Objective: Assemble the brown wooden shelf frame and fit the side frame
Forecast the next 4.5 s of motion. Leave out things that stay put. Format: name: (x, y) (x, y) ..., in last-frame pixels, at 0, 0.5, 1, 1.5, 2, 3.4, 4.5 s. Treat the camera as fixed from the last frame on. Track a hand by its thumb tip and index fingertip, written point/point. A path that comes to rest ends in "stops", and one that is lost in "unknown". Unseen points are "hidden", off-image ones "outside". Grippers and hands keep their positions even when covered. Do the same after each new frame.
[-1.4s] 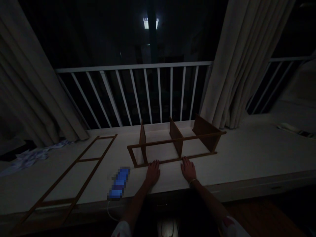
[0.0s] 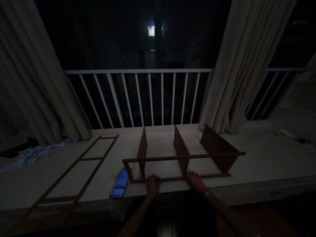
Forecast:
brown wooden shelf frame with three panels: (182, 155) (187, 161) (186, 156) (181, 136) (176, 131) (174, 129) (173, 129)
left hand: (161, 181)/(160, 179) (165, 196)/(165, 194) (166, 192)/(165, 190) (161, 163)/(159, 159) (161, 137)/(155, 133) (160, 123)/(156, 123) (148, 175)/(148, 168)
right hand: (186, 179)/(186, 176) (195, 195)/(197, 190) (199, 188)/(201, 188) (191, 161)/(195, 155) (182, 135)/(187, 132) (177, 122)/(180, 118) (190, 170)/(191, 163)

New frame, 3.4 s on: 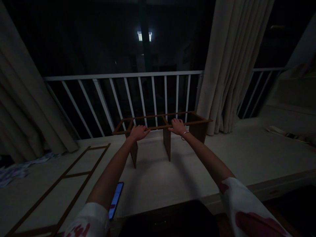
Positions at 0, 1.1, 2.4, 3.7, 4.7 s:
left hand: (150, 131)/(146, 131) (140, 191)/(140, 182) stops
right hand: (168, 129)/(172, 123) (187, 180)/(188, 172) stops

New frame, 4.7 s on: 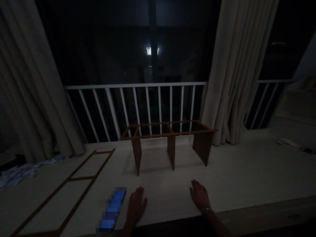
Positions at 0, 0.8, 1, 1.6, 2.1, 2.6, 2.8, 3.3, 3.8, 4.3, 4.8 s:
left hand: (144, 200)/(144, 189) (144, 199)/(144, 189) (144, 199)/(143, 189) (144, 200)/(143, 189) (144, 200)/(143, 189) (144, 200)/(143, 189) (144, 199)/(143, 189) (144, 199)/(143, 189) (145, 199)/(144, 189) (145, 200)/(144, 189) (139, 194)/(138, 184)

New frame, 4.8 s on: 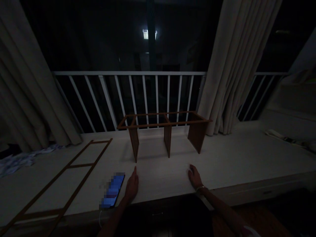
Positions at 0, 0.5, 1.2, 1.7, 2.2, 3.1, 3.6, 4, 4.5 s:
brown wooden shelf frame with three panels: (167, 132) (167, 132) (168, 132) (170, 136) (173, 149) (172, 151) stops
left hand: (137, 177)/(135, 168) (134, 153)/(128, 147) (137, 147)/(136, 150) (134, 149)/(132, 153) (130, 150)/(127, 156) (134, 146)/(131, 151) (135, 145)/(131, 149) (134, 145)/(130, 147) (142, 146)/(142, 143)
right hand: (190, 171)/(191, 165) (202, 144)/(206, 140) (201, 135)/(203, 136) (209, 134)/(211, 136) (214, 136)/(217, 139) (205, 136)/(209, 138) (204, 135)/(209, 138) (203, 135)/(208, 136) (199, 140)/(199, 137)

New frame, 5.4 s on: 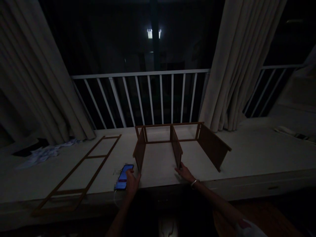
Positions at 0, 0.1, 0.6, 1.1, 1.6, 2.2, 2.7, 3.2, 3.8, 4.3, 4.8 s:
brown wooden shelf frame with three panels: (176, 144) (176, 144) (174, 143) (171, 140) stops
left hand: (139, 173)/(135, 171) (139, 171)/(134, 167) (140, 167)/(138, 162) (139, 162)/(138, 159) (139, 162)/(137, 158) (140, 162)/(138, 159) (141, 158)/(138, 158) (141, 156)/(138, 157) (141, 160)/(137, 159) (147, 176)/(147, 172) (150, 176)/(151, 167)
right hand: (177, 168)/(177, 163) (178, 167)/(177, 162) (178, 165)/(178, 160) (175, 158)/(175, 155) (174, 158)/(174, 155) (179, 159)/(179, 154) (213, 146)/(217, 146) (212, 145)/(215, 144) (210, 153)/(217, 151) (196, 165)/(197, 163) (191, 166)/(194, 160)

